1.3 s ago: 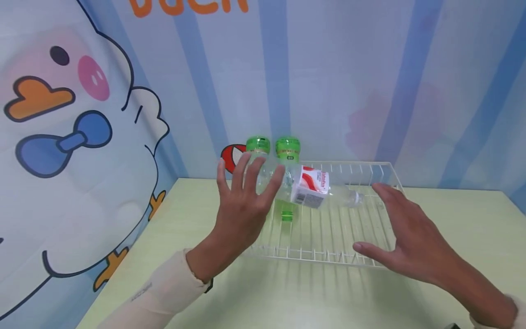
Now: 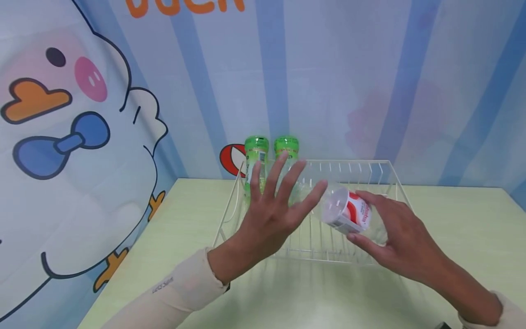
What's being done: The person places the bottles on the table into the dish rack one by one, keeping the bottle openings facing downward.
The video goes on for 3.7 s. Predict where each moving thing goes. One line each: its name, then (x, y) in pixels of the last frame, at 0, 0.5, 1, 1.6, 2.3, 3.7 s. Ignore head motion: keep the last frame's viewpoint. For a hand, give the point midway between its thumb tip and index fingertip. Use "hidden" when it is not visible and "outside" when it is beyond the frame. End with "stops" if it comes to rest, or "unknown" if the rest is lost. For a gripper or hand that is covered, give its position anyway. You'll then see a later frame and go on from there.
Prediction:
clear plastic bottle with red and white label: (336, 204) (340, 202) (342, 198) (339, 194) (317, 177) (317, 178)
left hand: (306, 191) (298, 177) (304, 170) (307, 166) (305, 148) (311, 147)
right hand: (345, 212) (351, 209) (350, 207) (355, 213) (384, 227) (386, 226)

